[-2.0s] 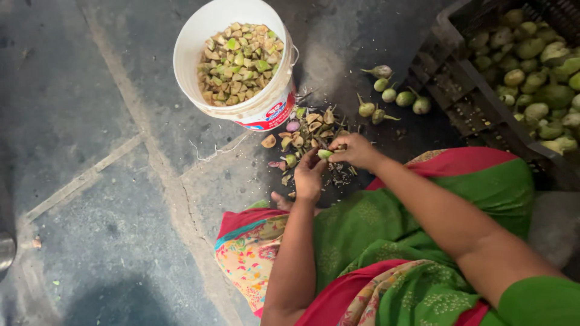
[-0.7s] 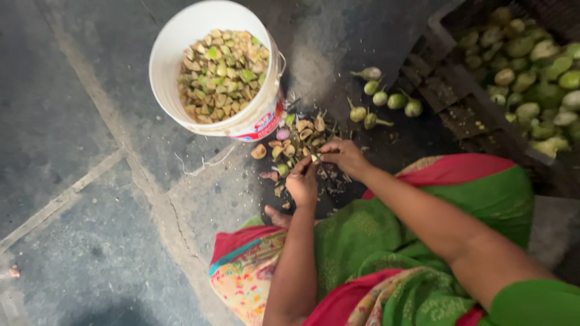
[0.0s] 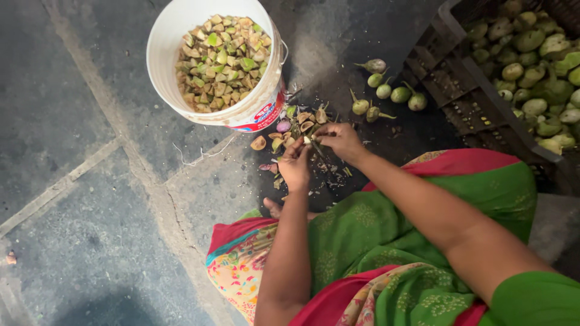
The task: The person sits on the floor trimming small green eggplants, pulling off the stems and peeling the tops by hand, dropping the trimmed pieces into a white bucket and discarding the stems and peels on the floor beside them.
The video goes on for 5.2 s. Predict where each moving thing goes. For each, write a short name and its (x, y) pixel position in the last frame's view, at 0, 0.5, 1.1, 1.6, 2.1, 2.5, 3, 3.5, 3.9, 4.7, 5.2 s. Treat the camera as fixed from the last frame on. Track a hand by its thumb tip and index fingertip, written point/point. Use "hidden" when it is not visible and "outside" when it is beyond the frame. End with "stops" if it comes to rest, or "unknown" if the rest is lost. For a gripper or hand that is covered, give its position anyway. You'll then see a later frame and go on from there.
small green eggplant piece: (308, 140) (312, 148) (317, 147) (320, 159) (327, 155) (282, 124) hidden hidden hidden hidden hidden
pale purple-green eggplant: (375, 65) (375, 65) (375, 65) (375, 65) (375, 65) (375, 65) (371, 68) (367, 70) hidden hidden (352, 125)
left hand: (309, 145)/(305, 137) (316, 154)/(317, 149) (310, 150)/(310, 143) (316, 153)/(317, 150) (326, 158)/(326, 152) (284, 137)/(282, 130) (446, 323)/(464, 279) (447, 207)/(447, 201) (413, 206)/(411, 197) (431, 289)/(433, 277) (429, 279)/(431, 271)
right hand: (317, 139)/(313, 136) (317, 152)/(316, 148) (322, 147)/(317, 142) (319, 152)/(318, 150) (328, 151)/(323, 147) (338, 142)/(328, 134) (303, 48)/(294, 33) (360, 71)/(361, 46) (365, 84)/(362, 75) (369, 96)/(365, 86) (351, 121)/(348, 112)

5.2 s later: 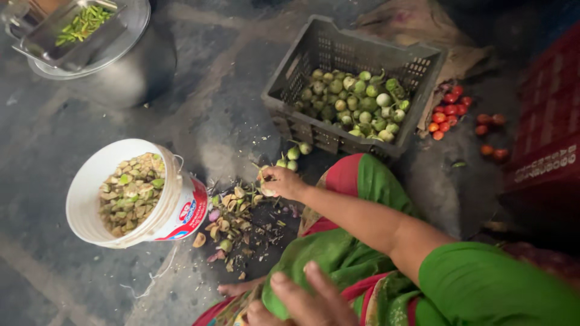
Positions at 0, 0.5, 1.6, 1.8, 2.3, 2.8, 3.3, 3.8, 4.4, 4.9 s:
pale purple-green eggplant: (267, 188) (266, 221) (250, 226) (251, 226) (250, 225) (250, 223) (252, 223) (260, 226) (256, 224) (243, 200)
left hand: (327, 262)/(316, 253) (273, 235)/(261, 224) (252, 241)/(241, 226) (253, 241)/(243, 227) (260, 237)/(252, 233) (256, 223)/(246, 215) (258, 228)/(246, 221) (267, 234)/(258, 229) (254, 226)/(255, 222) (240, 223)/(233, 220)
right hand: (263, 186)/(258, 181) (268, 213)/(264, 210) (260, 222)/(255, 219) (261, 224)/(255, 221) (272, 214)/(268, 212) (260, 225)/(249, 216) (264, 222)/(251, 216) (271, 227)/(261, 223) (257, 220)/(254, 221) (248, 202)/(242, 197)

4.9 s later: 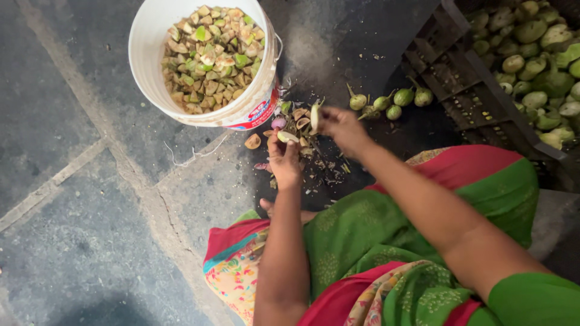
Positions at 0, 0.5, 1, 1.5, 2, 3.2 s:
pale purple-green eggplant: (315, 118) (329, 143) (315, 143) (314, 145) (327, 125) (308, 145)
left hand: (299, 140)/(292, 133) (299, 154)/(289, 136) (316, 152)/(307, 142) (312, 149)/(311, 143) (292, 146)/(289, 136) (305, 150)/(302, 144)
right hand: (319, 123)/(314, 113) (331, 152)/(321, 139) (326, 149)/(320, 138) (320, 145)/(317, 139) (328, 121)/(322, 110) (310, 150)/(304, 139)

